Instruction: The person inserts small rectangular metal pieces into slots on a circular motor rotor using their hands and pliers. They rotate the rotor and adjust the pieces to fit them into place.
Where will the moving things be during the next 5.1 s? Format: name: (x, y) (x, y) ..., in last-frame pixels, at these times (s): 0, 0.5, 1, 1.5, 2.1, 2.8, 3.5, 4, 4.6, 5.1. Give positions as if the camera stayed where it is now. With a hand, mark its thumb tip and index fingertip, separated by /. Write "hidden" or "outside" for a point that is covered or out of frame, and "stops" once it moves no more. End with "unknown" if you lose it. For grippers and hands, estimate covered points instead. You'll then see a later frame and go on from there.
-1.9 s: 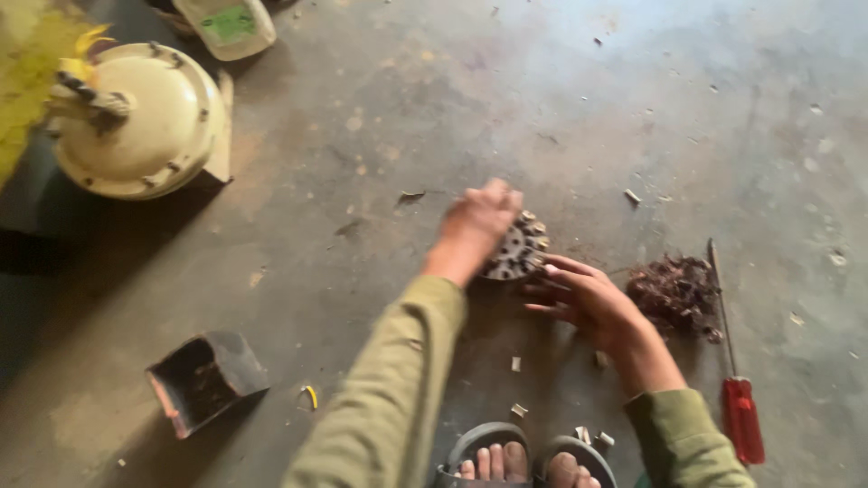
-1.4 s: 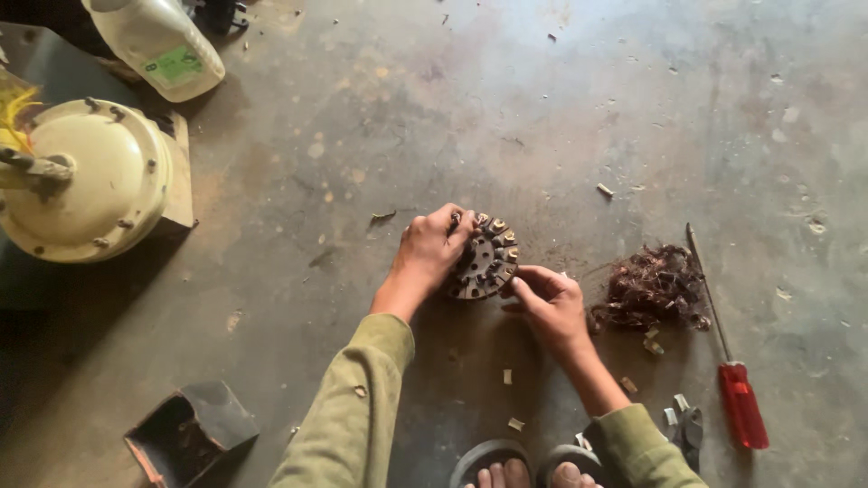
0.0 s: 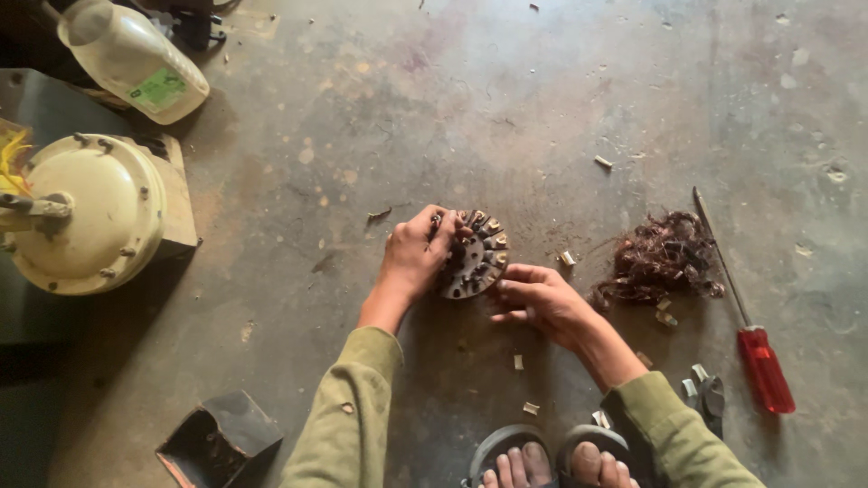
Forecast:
round slotted motor rotor with shaft: (467, 255) (452, 248) (461, 244) (452, 242) (476, 255) (486, 240) (500, 238) (499, 241) (500, 238) (484, 232)
small whitish rectangular slot piece: hidden hidden hidden (525, 294) (519, 312) stops
left hand: (453, 214)/(454, 222) (421, 193)/(426, 207) (435, 190)/(438, 205) (407, 190)/(414, 203) (468, 216)/(460, 224) (496, 194)/(478, 199) (516, 189)/(497, 194) (520, 187)/(503, 192) (504, 189)/(489, 194) (473, 171)/(464, 186)
right hand: (504, 283)/(490, 277) (487, 274)/(478, 272) (498, 264)/(487, 258) (536, 293)/(531, 290) (527, 297)/(535, 277) (515, 256)/(523, 245) (526, 254)/(537, 244) (540, 272)/(524, 256) (558, 253)/(545, 238) (523, 262)/(516, 250)

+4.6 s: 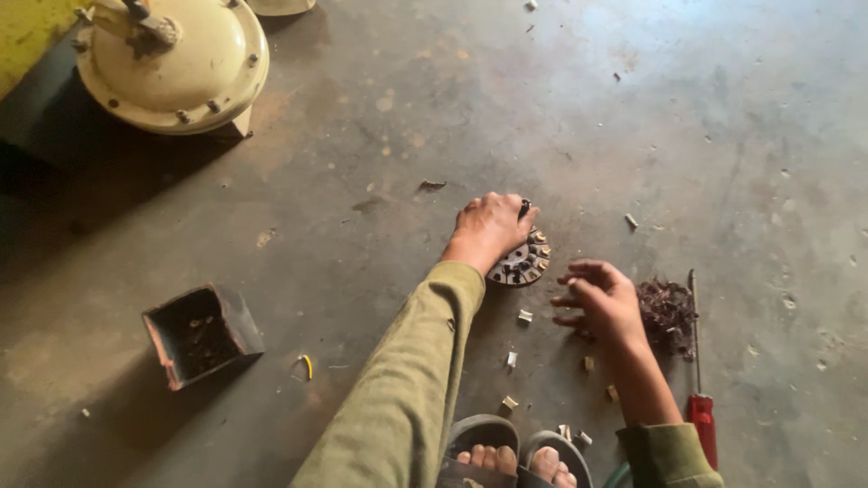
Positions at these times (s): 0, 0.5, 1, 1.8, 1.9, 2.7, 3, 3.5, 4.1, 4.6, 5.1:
round slotted motor rotor with shaft: (513, 252) (504, 241) (495, 233) (499, 239) (500, 249) (504, 257) (510, 257) (512, 258) (512, 258) (511, 258) (505, 256)
small tan rectangular slot piece: hidden hidden hidden (535, 294) (464, 347) stops
left hand: (536, 211)/(518, 211) (520, 184)/(500, 195) (510, 168)/(490, 184) (517, 180)/(493, 192) (521, 198)/(496, 204) (535, 213)/(507, 214) (539, 212)/(511, 215) (542, 214)/(512, 216) (546, 213)/(517, 213) (540, 210)/(512, 212) (523, 208)/(496, 213)
right hand: (563, 283)/(554, 267) (529, 280)/(524, 268) (533, 264)/(528, 252) (541, 309)/(548, 308) (554, 304)/(551, 296) (540, 262)/(542, 259) (552, 263)/(543, 259) (548, 269)/(549, 264) (538, 266)/(549, 266) (539, 269)/(554, 270) (544, 271)/(530, 267)

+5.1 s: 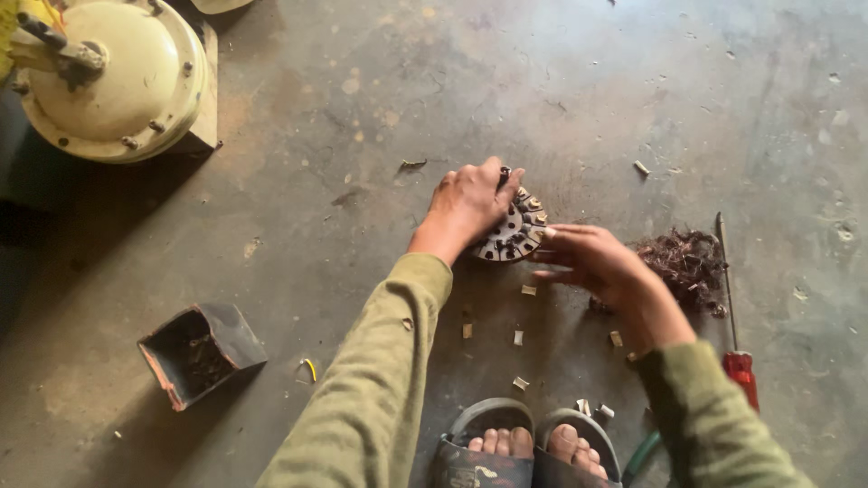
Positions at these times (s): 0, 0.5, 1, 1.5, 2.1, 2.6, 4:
round slotted motor rotor with shaft: (507, 226) (496, 208) (481, 193) (489, 198) (483, 196) (495, 239) (490, 236)
small tan rectangular slot piece: hidden hidden hidden (515, 205) (513, 274) hidden hidden
left hand: (519, 173)/(492, 182) (487, 135)/(465, 147) (454, 115)/(442, 133) (460, 122)/(443, 137) (462, 121)/(448, 133) (500, 184)/(486, 182) (494, 184)/(480, 180)
right hand: (553, 236)/(539, 233) (530, 226)/(525, 222) (525, 254)/(521, 245) (514, 207)/(514, 204) (525, 283)/(519, 281) (543, 245)/(539, 225) (538, 257)/(531, 237)

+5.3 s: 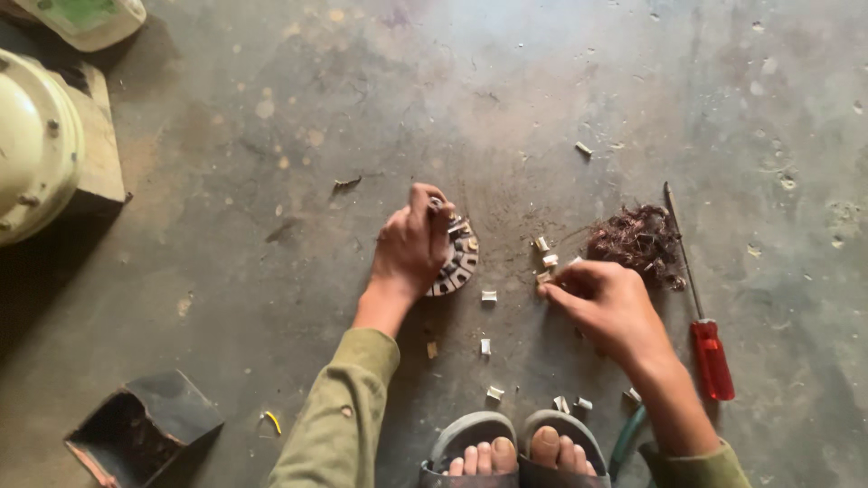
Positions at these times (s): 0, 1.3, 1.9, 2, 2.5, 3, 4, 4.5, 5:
round slotted motor rotor with shaft: (441, 255) (449, 255) (443, 250) (444, 251) (437, 243) (423, 226) (441, 259) (441, 251) (441, 250)
left hand: (452, 203)/(437, 199) (464, 211)/(444, 203) (458, 207)/(440, 197) (460, 209)/(442, 200) (422, 195)/(417, 203) (393, 157)/(400, 180) (438, 221)/(433, 217) (429, 230)/(409, 203) (434, 231)/(417, 208)
right hand: (547, 288)/(550, 287) (483, 239)/(495, 234) (497, 265)/(481, 252) (499, 272)/(473, 251) (484, 251)/(471, 228) (459, 232)/(450, 236) (548, 287)/(551, 277) (477, 224)/(466, 213) (468, 224)/(470, 221)

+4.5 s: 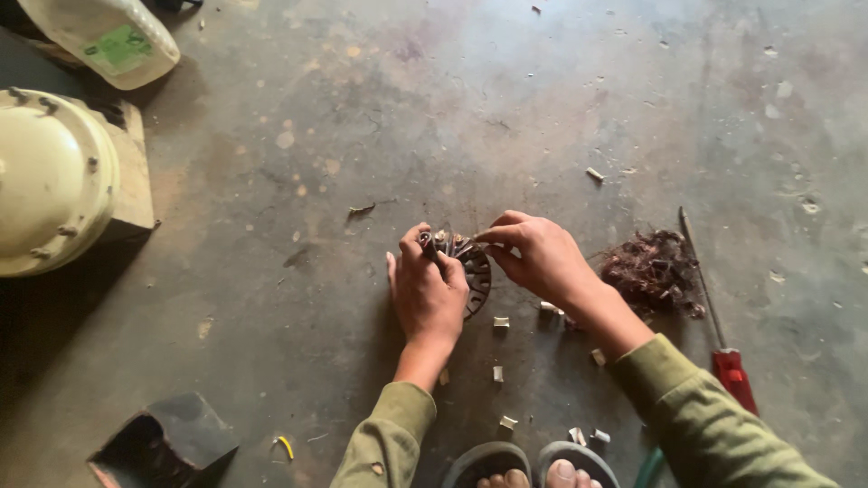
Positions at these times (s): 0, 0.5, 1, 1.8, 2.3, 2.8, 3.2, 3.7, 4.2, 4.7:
round slotted motor rotor with shaft: (453, 275) (454, 275) (457, 281) (451, 280) (457, 280) (457, 279) (448, 276) (443, 277) (451, 280) (449, 316)
left hand: (442, 254)/(422, 228) (447, 255)/(430, 233) (462, 271)/(450, 237) (443, 260)/(446, 215) (458, 257)/(463, 216) (462, 252)/(468, 227) (447, 245)/(457, 233) (439, 248)/(454, 233) (445, 252)/(460, 237) (429, 278)/(473, 264)
right hand: (489, 249)/(478, 238) (480, 248)/(483, 246) (494, 269)/(501, 261) (477, 246)/(471, 236) (490, 253)/(485, 249) (524, 275)/(492, 276) (521, 268)/(486, 265) (480, 247)/(475, 253) (478, 258)/(478, 259) (494, 289)/(486, 284)

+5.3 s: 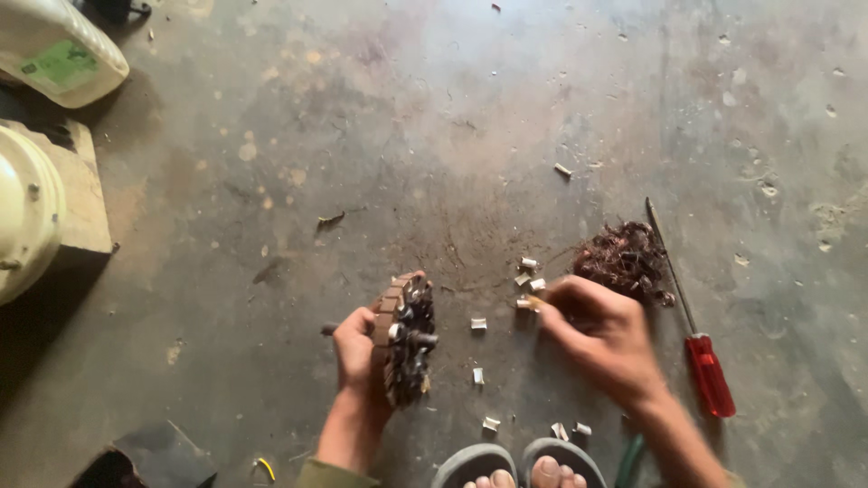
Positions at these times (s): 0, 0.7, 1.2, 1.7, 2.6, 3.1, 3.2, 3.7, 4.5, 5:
round slotted motor rotor with shaft: (404, 339) (439, 351) (470, 376) (475, 373) (456, 325) (434, 311) (434, 311) (438, 308) (430, 303) (414, 283)
left hand: (383, 313)/(418, 278) (411, 318)/(450, 281) (419, 347)/(453, 300) (427, 357)/(450, 290) (455, 292)/(461, 266) (458, 285)/(454, 268) (459, 285)/(456, 270) (450, 276)/(456, 265) (416, 267)/(438, 256) (390, 239)/(421, 236)
right hand: (534, 305)/(531, 296) (464, 332)/(461, 309) (511, 356)/(504, 345) (532, 356)/(528, 355) (514, 332)/(510, 313) (479, 311)/(484, 297) (481, 308)/(487, 298) (488, 306)/(480, 305) (474, 306)/(466, 299) (472, 309)/(471, 294)

